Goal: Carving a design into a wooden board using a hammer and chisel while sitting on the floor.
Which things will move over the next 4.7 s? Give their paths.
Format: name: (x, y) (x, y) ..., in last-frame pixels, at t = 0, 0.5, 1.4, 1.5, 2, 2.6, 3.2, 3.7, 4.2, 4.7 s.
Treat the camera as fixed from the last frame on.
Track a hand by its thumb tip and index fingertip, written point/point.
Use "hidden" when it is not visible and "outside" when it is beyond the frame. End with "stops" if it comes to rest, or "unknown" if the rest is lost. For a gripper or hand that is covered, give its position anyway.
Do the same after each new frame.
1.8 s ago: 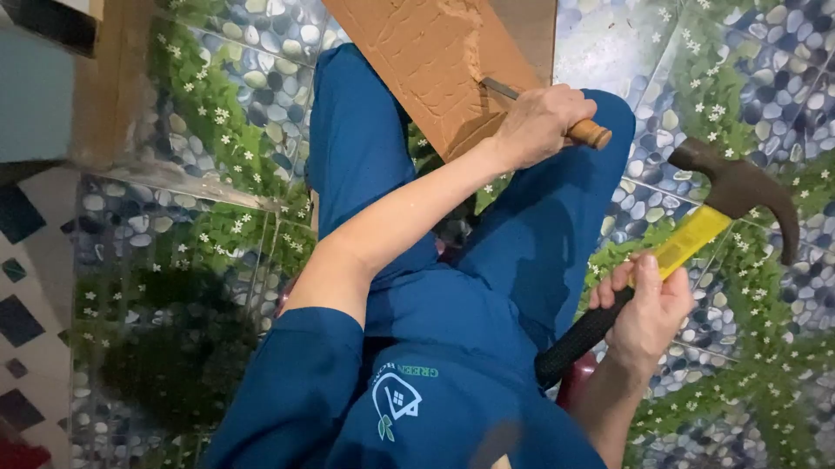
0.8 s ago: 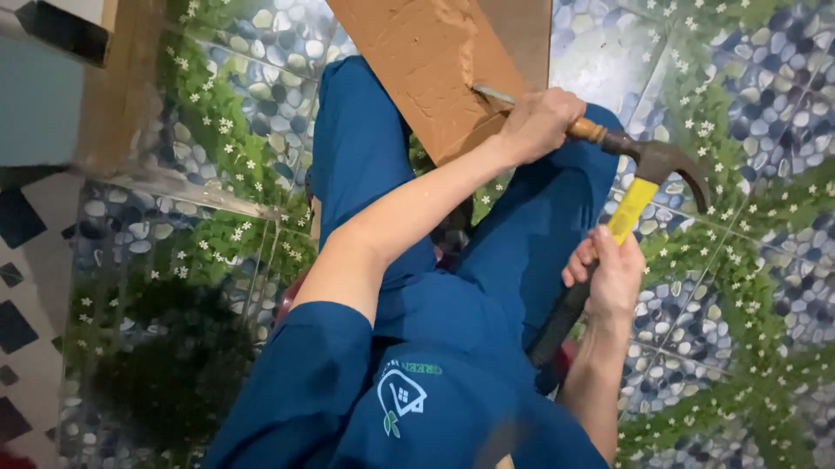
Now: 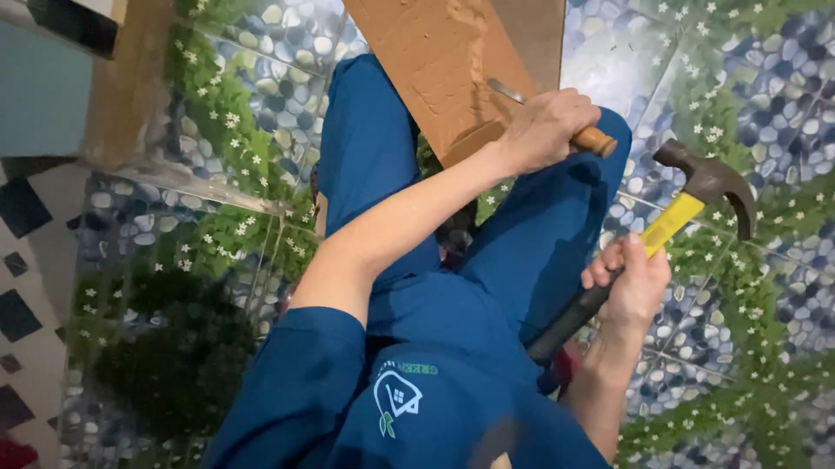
claw hammer with yellow and black handle: (656, 234) (648, 236) (591, 215) (590, 207) (607, 207) (625, 253) stops
chisel with wooden handle: (551, 116) (457, 84) (344, 46) (346, 50) (442, 89) (556, 118) (557, 111) (565, 110) (566, 115) (569, 105)
carved orange-brown wooden board: (438, 56) (446, 53) (453, 80) (455, 77) (482, 92) (448, 58) stops
left hand: (587, 133)/(586, 124) outside (365, 60)/(355, 44) (363, 65)/(352, 55) (467, 104)/(469, 76) (587, 147)/(586, 140) (592, 143)/(591, 121) (598, 145)/(602, 123) (590, 148)/(603, 130) (596, 132)/(611, 119)
right hand: (631, 235)/(628, 240) (620, 236)/(624, 240) (568, 218)/(568, 221) (568, 214)/(568, 213) (595, 211)/(589, 209) (612, 255)/(604, 255) (611, 261)/(606, 259) stops

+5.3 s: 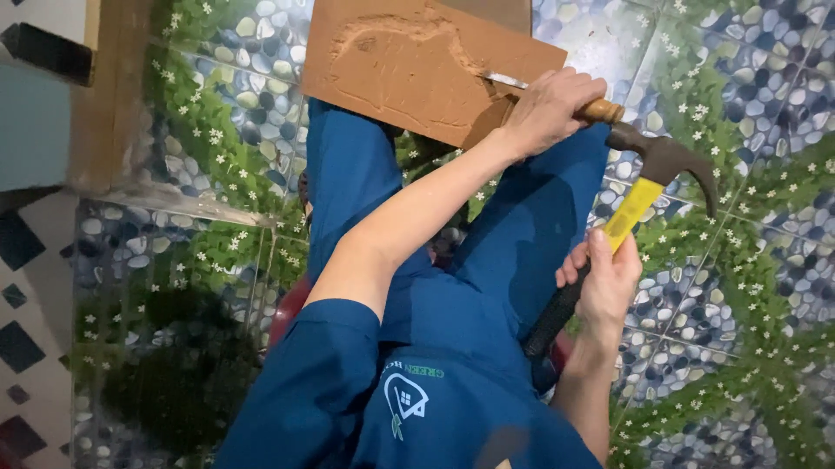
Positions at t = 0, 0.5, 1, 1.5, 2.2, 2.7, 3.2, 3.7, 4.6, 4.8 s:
claw hammer with yellow and black handle: (620, 227) (648, 223) (623, 221) (656, 227) (642, 230) (641, 228) (641, 228) (656, 237) (610, 222) (646, 223)
chisel with wooden handle: (553, 95) (547, 90) (543, 94) (538, 91) (435, 77) (437, 84) (485, 144) (539, 107) (537, 97) (535, 88)
left hand: (587, 122)/(594, 101) (586, 121)/(589, 103) (582, 116)/(585, 103) (580, 109)/(583, 96) (473, 72)/(463, 51) (438, 71)/(439, 49) (502, 143)/(515, 120) (571, 132)/(570, 120) (573, 117)/(566, 110) (573, 110)/(566, 106)
right hand: (602, 234)/(599, 236) (616, 229)/(617, 233) (603, 229)/(602, 233) (629, 228)/(628, 230) (619, 235)/(614, 240) (618, 234)/(613, 239) (622, 233)/(618, 243) (639, 238)/(632, 243) (594, 226)/(591, 234) (616, 231)/(614, 235)

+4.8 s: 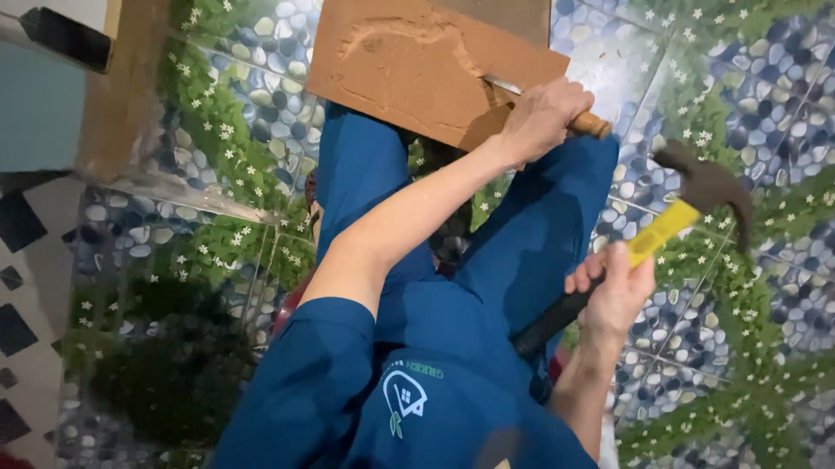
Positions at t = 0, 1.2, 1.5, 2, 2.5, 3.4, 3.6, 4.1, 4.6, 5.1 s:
claw hammer with yellow and black handle: (648, 241) (634, 246) (642, 245) (632, 229) (624, 241) (614, 237) (592, 230) (610, 222) (622, 232) (584, 222)
chisel with wooden handle: (545, 104) (543, 114) (534, 110) (533, 100) (530, 108) (527, 107) (524, 101) (519, 91) stops
left hand: (581, 128)/(575, 123) (580, 133)/(575, 128) (568, 135)/(567, 126) (563, 127)/(559, 119) (565, 121)/(559, 126) (555, 120)/(553, 120) (553, 119)/(552, 116) (557, 119)/(546, 117) (561, 118)/(547, 113) (561, 124)/(548, 108)
right hand: (618, 247)/(617, 250) (612, 247)/(608, 252) (617, 249)/(616, 254) (609, 235)/(605, 240) (607, 242)/(603, 248) (599, 236)/(598, 243) (584, 232)/(582, 239) (590, 230)/(589, 237) (599, 229)/(598, 237) (573, 224)/(574, 233)

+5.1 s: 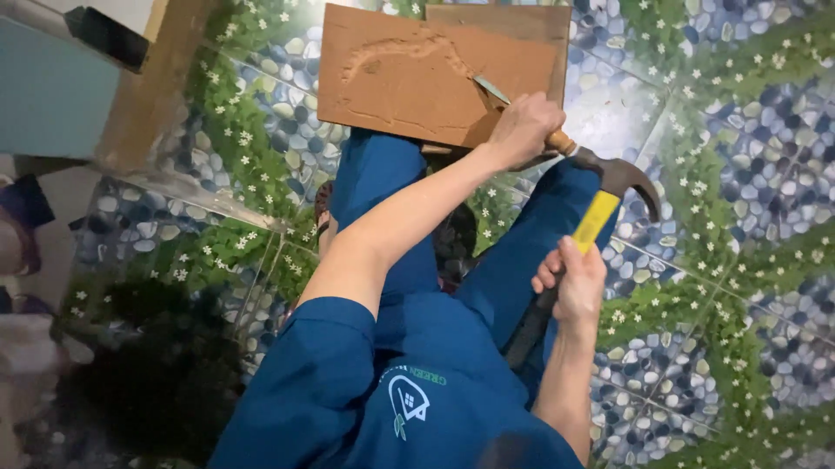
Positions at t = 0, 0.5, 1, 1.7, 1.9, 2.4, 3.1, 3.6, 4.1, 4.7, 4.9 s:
claw hammer with yellow and black handle: (584, 236) (611, 244) (613, 243) (610, 246) (616, 250) (628, 250) (651, 273) (653, 279) (652, 280) (612, 268) (643, 282)
chisel with wooden handle: (524, 115) (432, 68) (423, 54) (421, 52) (430, 52) (484, 65) (560, 146) (559, 139) (560, 144) (553, 135) (562, 131)
carved orange-brown wooden board: (434, 78) (434, 78) (434, 78) (454, 82) (459, 92) (492, 99) (480, 92) stops
left hand: (565, 144)/(553, 129) (472, 70)/(463, 50) (433, 36)/outside (454, 31)/(455, 19) (456, 51)/(465, 30) (522, 75)/(530, 47) (579, 179)/(589, 167) (581, 176)/(586, 166) (578, 175)/(581, 172) (572, 157)/(577, 158) (593, 154)/(585, 152)
right hand: (575, 237)/(575, 245) (594, 246)/(591, 251) (599, 246)/(596, 249) (595, 249)/(593, 250) (600, 251)/(598, 253) (612, 252)/(607, 255) (637, 276)/(627, 279) (642, 285)/(631, 287) (631, 281)/(623, 283) (603, 273)/(595, 276) (622, 288)/(616, 291)

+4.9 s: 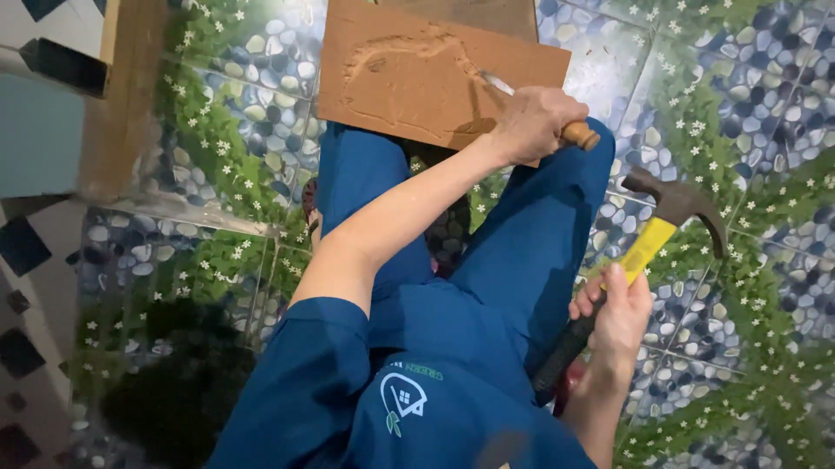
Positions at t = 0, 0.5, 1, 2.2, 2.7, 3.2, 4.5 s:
claw hammer with yellow and black handle: (637, 258) (637, 258) (637, 261) (618, 237) (623, 239) (587, 221) (606, 229)
chisel with wooden handle: (538, 108) (541, 113) (538, 108) (528, 105) (522, 100) (517, 101) (439, 75)
left hand: (573, 129)/(564, 128) (568, 139)/(569, 135) (565, 136)/(566, 132) (548, 132)/(554, 126) (548, 124)/(551, 121) (545, 126)/(548, 120) (482, 66)/(467, 52)
right hand: (615, 266)/(609, 269) (621, 266)/(611, 270) (621, 269)/(610, 272) (604, 239)/(598, 245) (606, 239)/(598, 244) (581, 224)/(578, 233) (599, 233)/(588, 239)

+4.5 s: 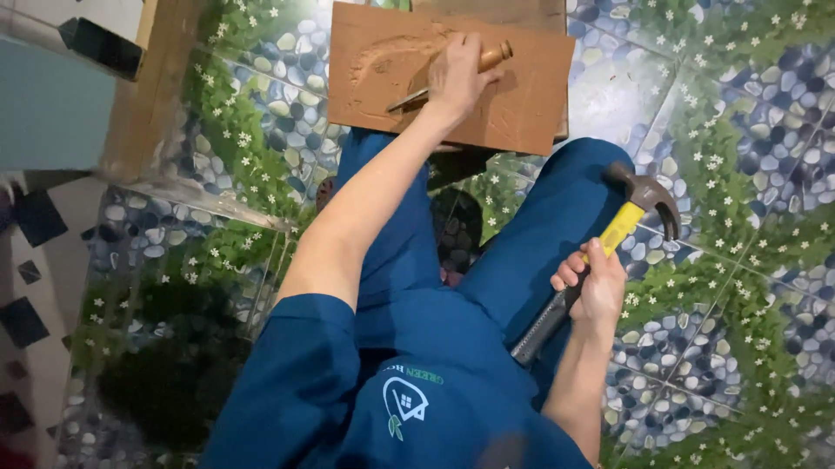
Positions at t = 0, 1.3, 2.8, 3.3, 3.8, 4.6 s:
claw hammer with yellow and black handle: (608, 240) (607, 243) (621, 260) (646, 265) (644, 263) (621, 242)
chisel with wooden handle: (451, 78) (476, 140) hidden (562, 126) (556, 116) (558, 123)
left hand: (494, 71)/(481, 57) (497, 143)/(506, 134) unknown
right hand: (600, 243)/(589, 248) (603, 244)/(590, 250) (603, 261)/(607, 265) (636, 270)/(621, 273) (629, 270)/(619, 272) (606, 244)/(599, 248)

